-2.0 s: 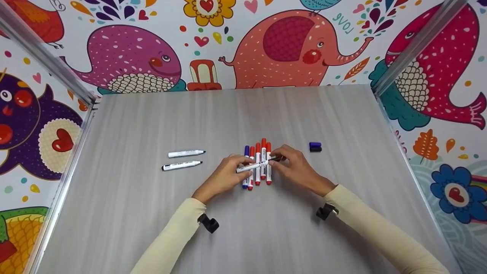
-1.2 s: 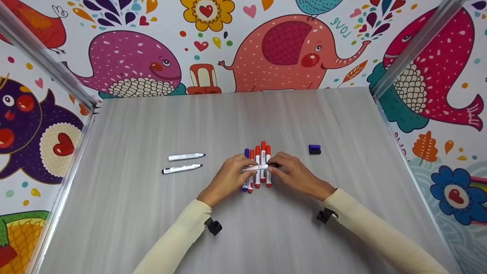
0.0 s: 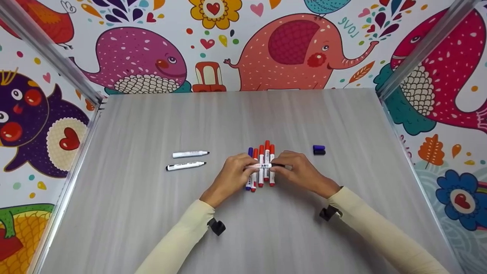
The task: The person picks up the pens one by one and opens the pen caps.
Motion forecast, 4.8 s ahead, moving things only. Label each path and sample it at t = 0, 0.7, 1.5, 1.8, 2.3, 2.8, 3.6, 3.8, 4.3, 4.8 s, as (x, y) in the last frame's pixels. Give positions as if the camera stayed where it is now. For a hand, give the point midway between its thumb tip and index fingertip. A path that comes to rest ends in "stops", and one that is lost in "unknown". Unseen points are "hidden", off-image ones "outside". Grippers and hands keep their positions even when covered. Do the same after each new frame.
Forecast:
white marker with black tip: (257, 166) (254, 167) (254, 169) (254, 170) (255, 172) (211, 160) (200, 163) (196, 165) (192, 168) (191, 172)
black marker cap: (278, 165) (273, 167) (274, 169) (274, 170) (275, 173) (322, 149) (322, 153) (322, 154) (322, 158) (321, 159)
left hand: (259, 170) (254, 171) (255, 172) (256, 172) (256, 175) (209, 162) (200, 166) (196, 168) (192, 172) (190, 175)
right hand: (268, 172) (266, 174) (267, 177) (267, 177) (268, 180) (320, 157) (319, 159) (319, 159) (320, 163) (319, 164)

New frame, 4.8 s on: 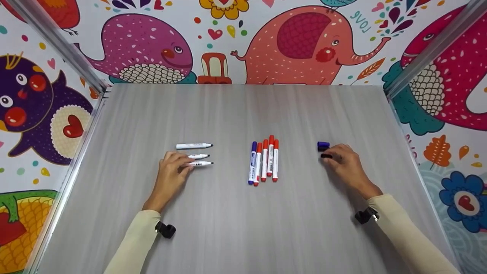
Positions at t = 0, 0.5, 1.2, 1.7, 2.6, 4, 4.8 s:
left hand: (193, 167) (193, 169) (192, 169) (192, 169) (219, 170) (253, 181) (254, 180)
right hand: (324, 160) (323, 160) (325, 158) (324, 158) (311, 152) (266, 150) (255, 149)

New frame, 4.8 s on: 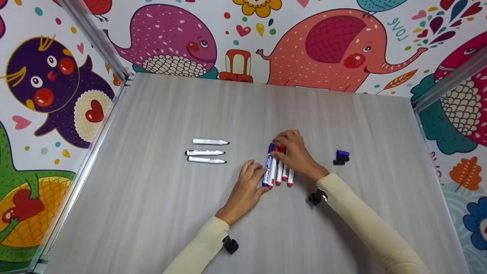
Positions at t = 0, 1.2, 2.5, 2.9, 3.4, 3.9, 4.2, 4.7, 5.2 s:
white marker with blue label: (268, 168) (273, 167) (275, 167) (274, 167) (278, 168) stops
blue marker cap: (271, 148) (276, 145) (289, 152) (293, 159) (296, 165) (296, 169) stops
left hand: (268, 183) (271, 177) (280, 174) (280, 173) (283, 173) (284, 173) (284, 173) (278, 173) (279, 174)
right hand: (271, 151) (275, 148) (285, 154) (288, 161) (290, 169) (288, 175) stops

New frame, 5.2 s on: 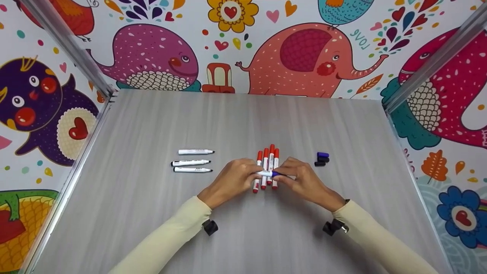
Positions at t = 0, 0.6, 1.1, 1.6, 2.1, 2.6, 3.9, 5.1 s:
white marker with blue label: (261, 174) (262, 179) (261, 182) (226, 168) (215, 166) (210, 174) (200, 178) (196, 174)
blue marker cap: (277, 174) (276, 179) (275, 183) (306, 167) (318, 163) (322, 163) (330, 169) (327, 167)
left hand: (262, 177) (265, 183) (265, 187) (233, 173) (218, 172) (211, 179) (201, 182) (238, 183)
right hand: (272, 180) (272, 185) (271, 189) (300, 173) (314, 166) (318, 167) (328, 172) (311, 166)

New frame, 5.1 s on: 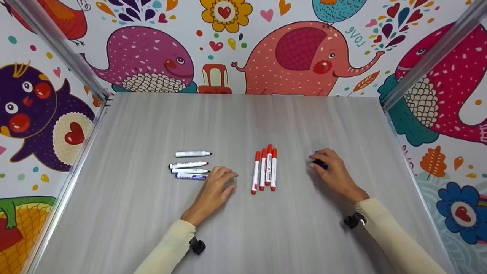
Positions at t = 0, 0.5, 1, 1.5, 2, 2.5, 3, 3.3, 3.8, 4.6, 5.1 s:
red marker cap: (258, 156) (258, 156) (258, 156) (258, 156) (258, 156) (258, 156) (258, 153) (261, 153) (266, 153) (270, 153) (277, 157)
left hand: (237, 184) (248, 186) (253, 187) (254, 187) (257, 187) (257, 188) (256, 185) (259, 184) (265, 185) (268, 178) (268, 176)
right hand: (310, 165) (293, 162) (278, 159) (268, 156) (259, 157) (257, 158) (257, 157) (258, 155) (262, 156) (267, 156) (272, 161)

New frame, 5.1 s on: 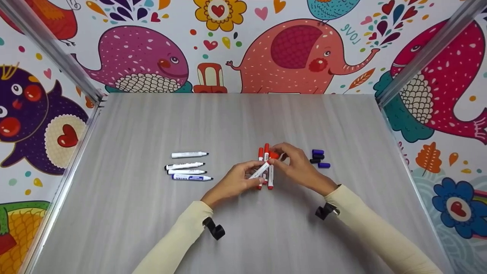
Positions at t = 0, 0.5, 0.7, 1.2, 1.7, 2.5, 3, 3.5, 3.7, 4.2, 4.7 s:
white marker with red tip: (259, 171) (258, 170) (259, 170) (261, 170) (262, 171) (239, 165) (227, 171) (215, 178) (210, 179) (205, 183) (203, 183)
red marker cap: (274, 157) (275, 166) (275, 168) (277, 168) (276, 172) (296, 162) (303, 161) (311, 164) (316, 165) (324, 170) (326, 171)
left hand: (265, 175) (264, 173) (265, 174) (266, 173) (265, 176) (244, 170) (231, 176) (218, 182) (214, 184) (209, 186) (206, 186)
right hand: (269, 160) (269, 170) (268, 175) (269, 176) (269, 178) (289, 168) (298, 168) (308, 170) (311, 171) (319, 175) (322, 176)

